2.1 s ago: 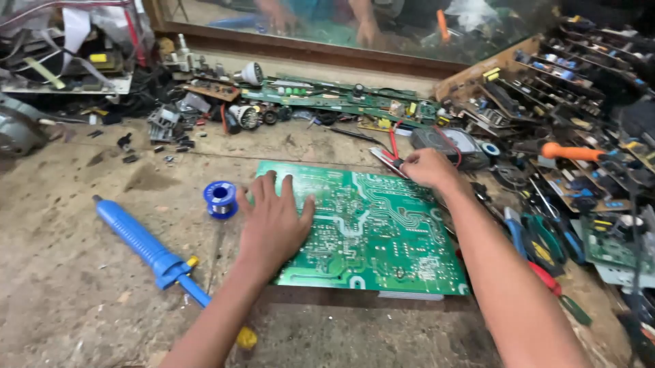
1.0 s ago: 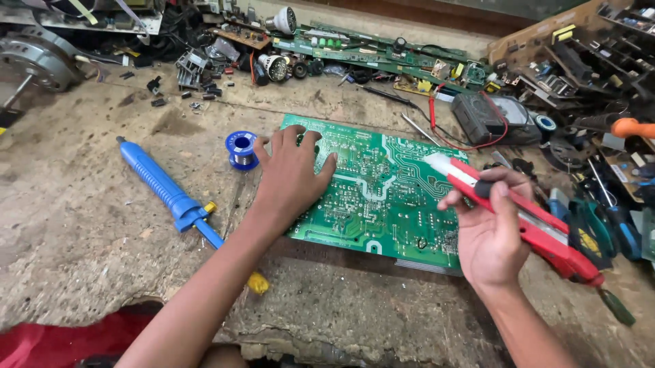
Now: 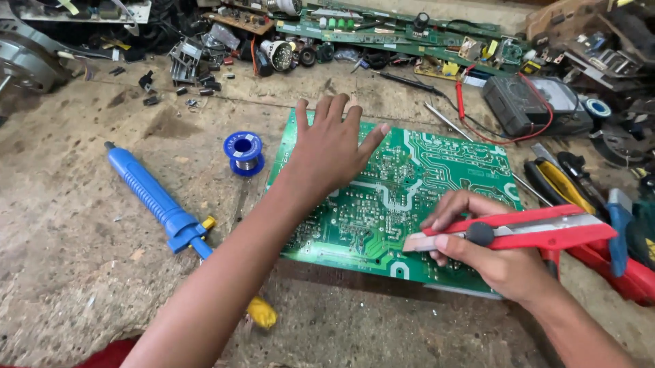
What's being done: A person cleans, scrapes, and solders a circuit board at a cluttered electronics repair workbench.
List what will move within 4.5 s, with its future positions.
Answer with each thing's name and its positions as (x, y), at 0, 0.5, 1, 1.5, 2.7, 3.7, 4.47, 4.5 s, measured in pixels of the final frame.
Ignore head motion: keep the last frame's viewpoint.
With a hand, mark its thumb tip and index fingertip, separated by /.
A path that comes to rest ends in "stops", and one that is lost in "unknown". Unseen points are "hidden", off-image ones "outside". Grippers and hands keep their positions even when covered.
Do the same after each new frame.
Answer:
red utility knife: (514, 231) (507, 249) (507, 259) (507, 260) (506, 263) (509, 266) stops
left hand: (385, 127)/(359, 109) (372, 126)/(347, 121) (368, 120)/(346, 122) (367, 123)/(347, 123) stops
right hand: (436, 237)/(438, 234) (434, 248)/(438, 246) (432, 253)/(437, 252) (433, 252)/(438, 252) (430, 259)/(434, 256) (429, 260)/(437, 259) (431, 256)/(441, 256) (430, 255)/(441, 256)

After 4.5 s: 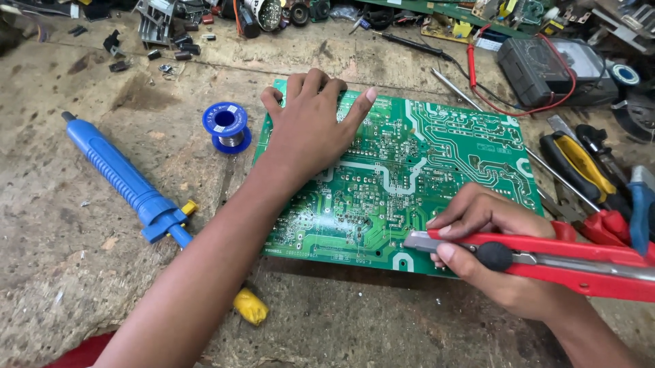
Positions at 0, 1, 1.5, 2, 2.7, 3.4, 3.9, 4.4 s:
red utility knife: (536, 260) (531, 265) (532, 268) (532, 270) (531, 270) (532, 271) (542, 264) (573, 236)
right hand: (439, 245)/(452, 246) (434, 248)/(447, 247) (435, 251)/(448, 249) (433, 258)/(446, 257) (433, 253)/(446, 251) (432, 254)/(448, 256) (442, 249)/(455, 251) (484, 220)/(486, 218)

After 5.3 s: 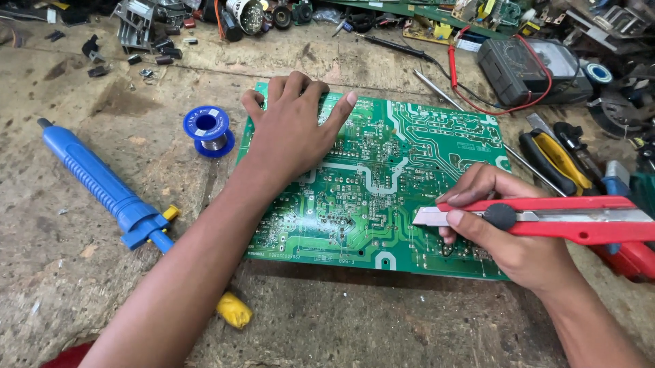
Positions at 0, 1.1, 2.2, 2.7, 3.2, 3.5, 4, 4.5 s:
red utility knife: (536, 217) (539, 221) (589, 206) (555, 210) stops
right hand: (452, 214)/(456, 212) (450, 221)/(459, 221) (501, 206)/(514, 203) (464, 213)/(474, 216) (464, 216)/(475, 218) (465, 211)/(476, 213) (464, 200)/(470, 198) (465, 199)/(471, 198)

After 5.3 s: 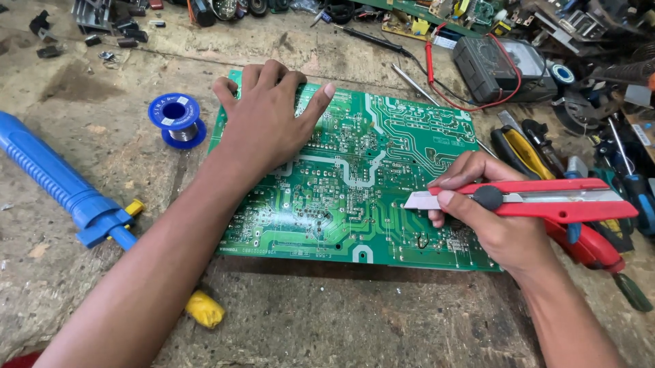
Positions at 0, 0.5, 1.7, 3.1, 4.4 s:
red utility knife: (523, 198) (523, 199) (522, 200) (537, 195) (537, 192)
right hand: (438, 193)/(448, 194) (440, 192)/(446, 190) (439, 194)/(448, 195) (454, 208)/(463, 211) (453, 198)/(472, 204)

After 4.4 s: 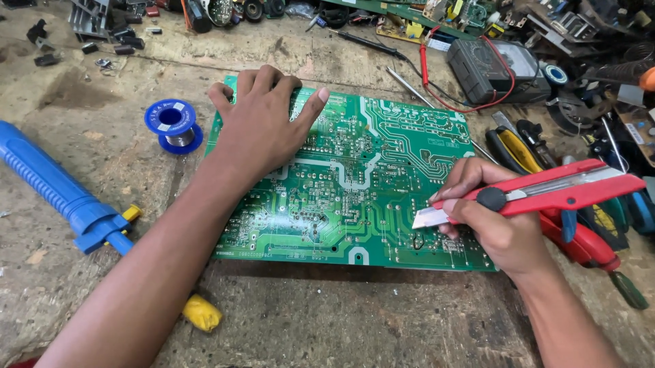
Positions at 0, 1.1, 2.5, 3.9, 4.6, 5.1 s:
right hand: (448, 200)/(465, 205) (449, 212)/(459, 211) (451, 179)/(457, 184) (451, 188)/(462, 195) stops

